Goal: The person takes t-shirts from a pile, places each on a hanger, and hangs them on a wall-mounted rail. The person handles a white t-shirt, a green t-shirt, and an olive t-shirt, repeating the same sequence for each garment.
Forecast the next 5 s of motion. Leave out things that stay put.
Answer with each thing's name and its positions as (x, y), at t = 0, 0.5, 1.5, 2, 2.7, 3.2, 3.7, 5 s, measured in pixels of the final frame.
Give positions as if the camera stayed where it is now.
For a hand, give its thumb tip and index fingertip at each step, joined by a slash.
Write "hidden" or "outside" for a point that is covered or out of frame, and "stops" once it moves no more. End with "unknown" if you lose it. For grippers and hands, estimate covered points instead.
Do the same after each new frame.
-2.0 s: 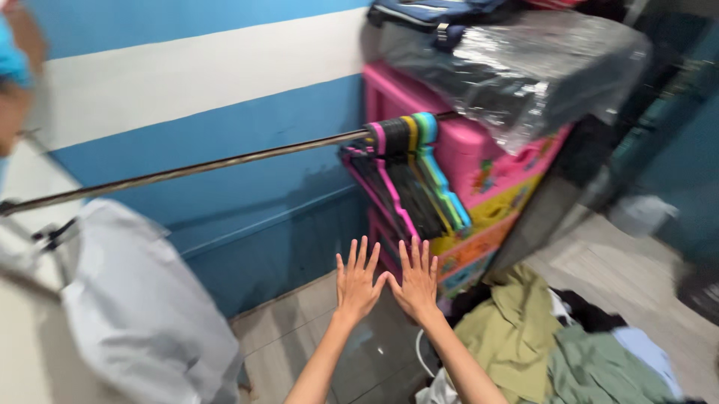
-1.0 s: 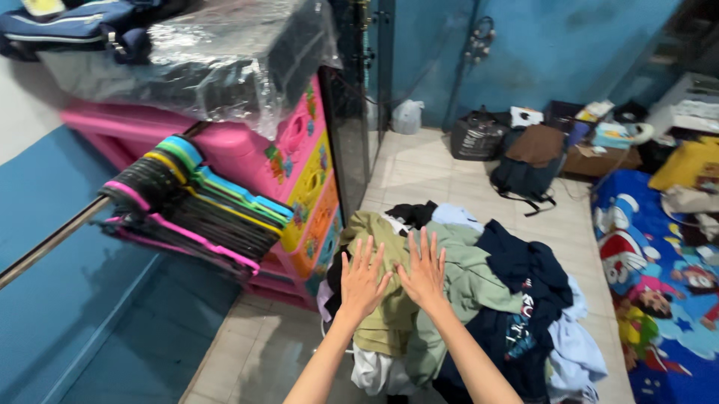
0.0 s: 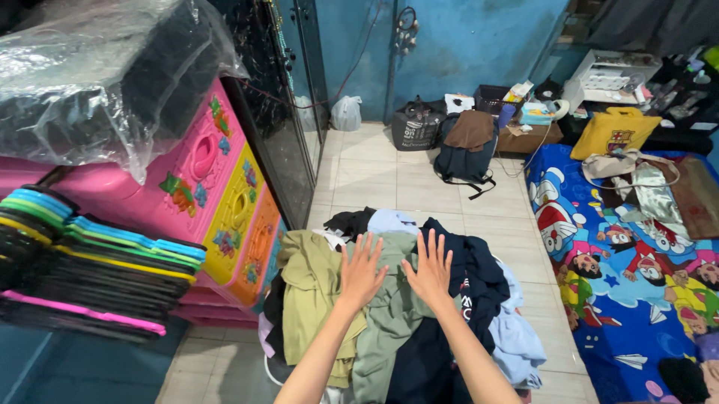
green t-shirt with yellow print: (391, 303) (389, 296) (373, 286) (369, 275) (344, 262) (327, 292) (307, 305) (315, 231)
left hand: (386, 268)/(379, 240) (381, 272)/(370, 253) (359, 258)/(355, 243) (380, 274)/(384, 251) (290, 238)/(293, 221) (310, 247)/(327, 249) (286, 282)/(301, 262) (348, 220)/(366, 185)
right hand: (403, 263)/(421, 234) (397, 276)/(405, 256) (389, 260)/(393, 251) (393, 227)/(380, 221) (449, 220)/(444, 207) (374, 271)/(375, 231) (359, 257)/(348, 232) (456, 191)/(455, 177)

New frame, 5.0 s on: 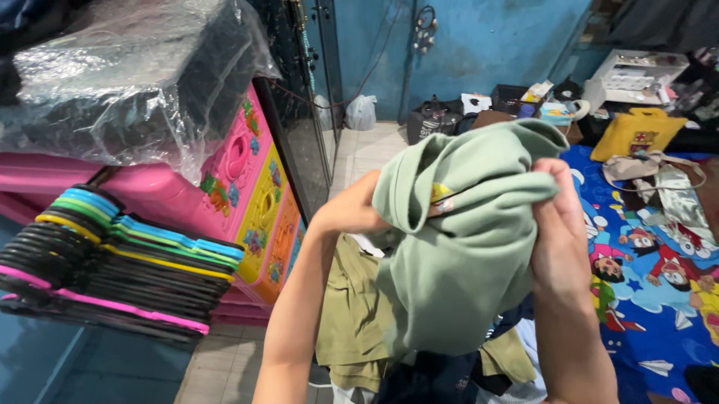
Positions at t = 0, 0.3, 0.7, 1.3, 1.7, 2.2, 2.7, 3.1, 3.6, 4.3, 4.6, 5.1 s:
green t-shirt with yellow print: (463, 236) (407, 308) (391, 312) (392, 294) (393, 300) (391, 299) (397, 320) (398, 311) (399, 314) (309, 309) stops
left hand: (404, 222)/(422, 188) (367, 255)/(379, 240) (344, 242)/(344, 240) (323, 212)/(318, 207) (344, 299)/(332, 311) (339, 283)/(344, 280) (337, 297)/(318, 289) (377, 261)/(363, 237) (374, 269)/(355, 246) (319, 247)/(290, 220) (189, 277)/(134, 264) (78, 302)/(39, 304)
right hand: (524, 196)/(523, 181) (449, 298)/(441, 287) (433, 273)/(431, 261) (453, 224)/(456, 217) (452, 285)/(456, 296) (447, 271)/(444, 263) (469, 297)/(496, 284) (443, 251)/(448, 246) (442, 250)/(449, 250) (336, 241)/(343, 209) (237, 283)/(228, 243) (141, 336)/(105, 308)

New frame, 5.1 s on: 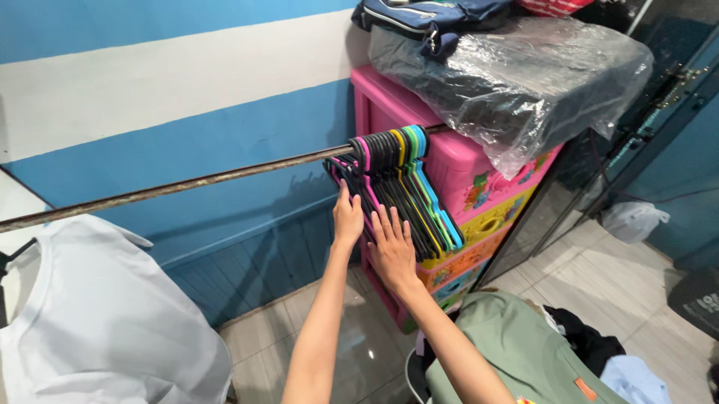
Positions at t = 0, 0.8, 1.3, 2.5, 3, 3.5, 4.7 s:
green t-shirt with yellow print: (511, 359) (511, 359) (511, 359) (511, 359) (511, 359) outside outside
black plastic hanger: (351, 185) (353, 183) (357, 199) (600, 332) (590, 311) (571, 305) (643, 362)
left hand: (356, 195)/(342, 180) (358, 191)/(353, 177) (344, 208)/(328, 189) (561, 310)/(571, 306) (553, 294)/(560, 291) (538, 289)/(545, 286) (599, 343)/(609, 341)
right hand: (372, 245)/(376, 213) (378, 236)/(370, 213) (396, 240)/(395, 227) outside/(656, 403) outside outside (669, 401)/(697, 392)

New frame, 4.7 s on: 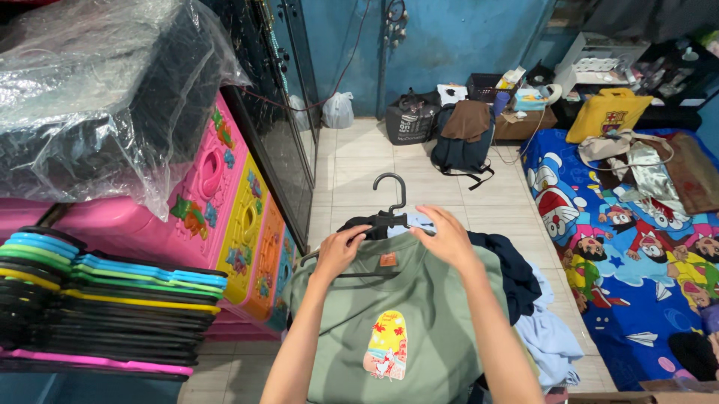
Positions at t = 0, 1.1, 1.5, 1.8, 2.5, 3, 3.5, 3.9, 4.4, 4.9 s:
green t-shirt with yellow print: (395, 328) (393, 328) (393, 326) (391, 326) (389, 330) (394, 329) (392, 329) (396, 325) (374, 332) (243, 401)
black plastic hanger: (388, 223) (409, 218) (416, 220) (418, 227) (406, 225) (395, 230) (372, 220) (384, 201) (343, 186) (141, 238)
left hand: (364, 236)/(367, 227) (384, 272)/(378, 274) (330, 276)/(335, 260) (320, 262)/(326, 252) (345, 240)/(344, 229) (369, 240)/(359, 245) (346, 233)/(336, 238) (311, 264)/(287, 247) (298, 304)/(294, 298) outside
right hand: (414, 231)/(418, 210) (421, 224)/(427, 229) (428, 227)/(425, 223) (429, 234)/(426, 230) (420, 229)/(416, 226) (409, 234)/(405, 227) (436, 237)/(435, 225) (436, 225)/(436, 216) (399, 214)/(397, 206) (244, 245)/(233, 239)

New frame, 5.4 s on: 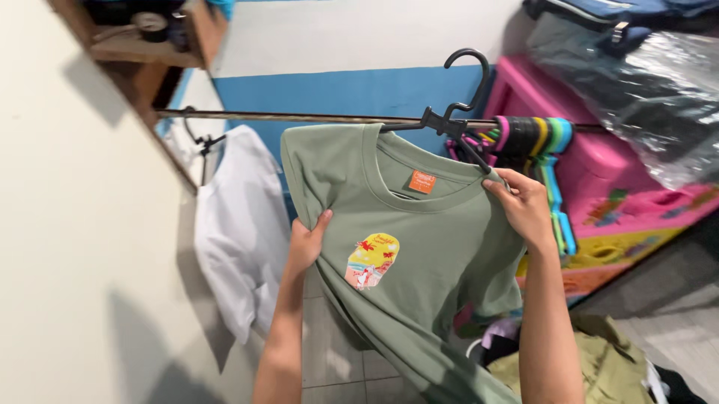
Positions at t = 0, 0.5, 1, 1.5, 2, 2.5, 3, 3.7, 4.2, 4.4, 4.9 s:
green t-shirt with yellow print: (404, 260) (378, 245) (420, 259) (408, 274) (402, 276) (399, 272) (395, 269) (433, 271) (440, 262) (442, 266) (425, 270)
black plastic hanger: (443, 125) (407, 148) (414, 194) (415, 192) (387, 181) (383, 185) (407, 197) (481, 189) (495, 189) (479, 192) (453, 196)
left hand: (328, 213)/(329, 214) (302, 232)/(289, 220) (379, 198)/(373, 181) (428, 183)/(425, 177) (402, 171)/(405, 161) (398, 177)/(400, 168) (423, 189)/(423, 180) (355, 193)/(363, 181) (355, 189)/(359, 185) (392, 186)/(393, 173) (437, 191)/(440, 181)
right hand: (488, 182)/(486, 174) (457, 188)/(457, 178) (473, 217)/(474, 207) (485, 237)/(488, 220) (529, 313)/(529, 301) (564, 300)/(565, 300) (475, 231)/(481, 216) (510, 215)/(511, 208) (529, 217)/(530, 210) (513, 217)/(514, 211) (489, 234)/(489, 222)

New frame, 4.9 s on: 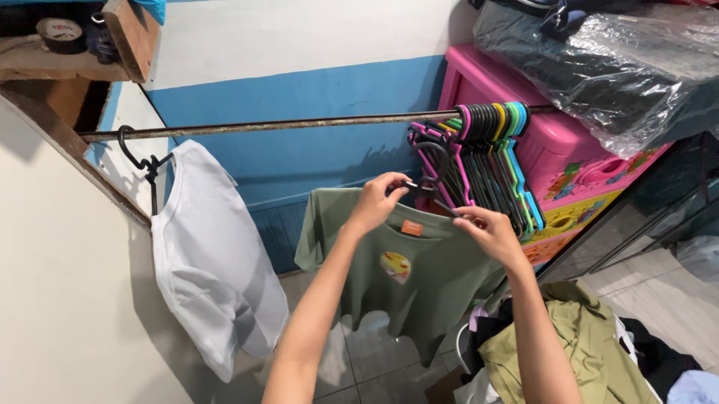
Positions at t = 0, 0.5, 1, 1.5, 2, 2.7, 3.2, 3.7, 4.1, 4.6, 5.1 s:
green t-shirt with yellow print: (402, 269) (384, 270) (331, 267) (269, 260) (237, 249) (228, 236) (226, 231) (230, 243) stops
black plastic hanger: (420, 191) (363, 172) (299, 169) (215, 156) (168, 148) (168, 155) (169, 150) (179, 156) (176, 162) (176, 162) hidden
left hand: (405, 188)/(406, 178) (363, 177)/(342, 161) (327, 205)/(320, 187) (240, 205)/(233, 184) (190, 211)/(164, 184) (184, 220)/(162, 197) (184, 220)/(163, 195) (180, 226)/(161, 204) (247, 229)/(227, 203) (391, 241)/(383, 211) (531, 281)/(534, 248)
right hand: (459, 224)/(458, 213) (429, 244)/(426, 235) (339, 252)/(340, 230) (257, 242)/(261, 218) (212, 228)/(219, 205) (199, 224)/(207, 204) (196, 228)/(206, 206) (197, 238)/(210, 213) (258, 237)/(270, 205) (394, 241)/(415, 212) (533, 282)/(570, 261)

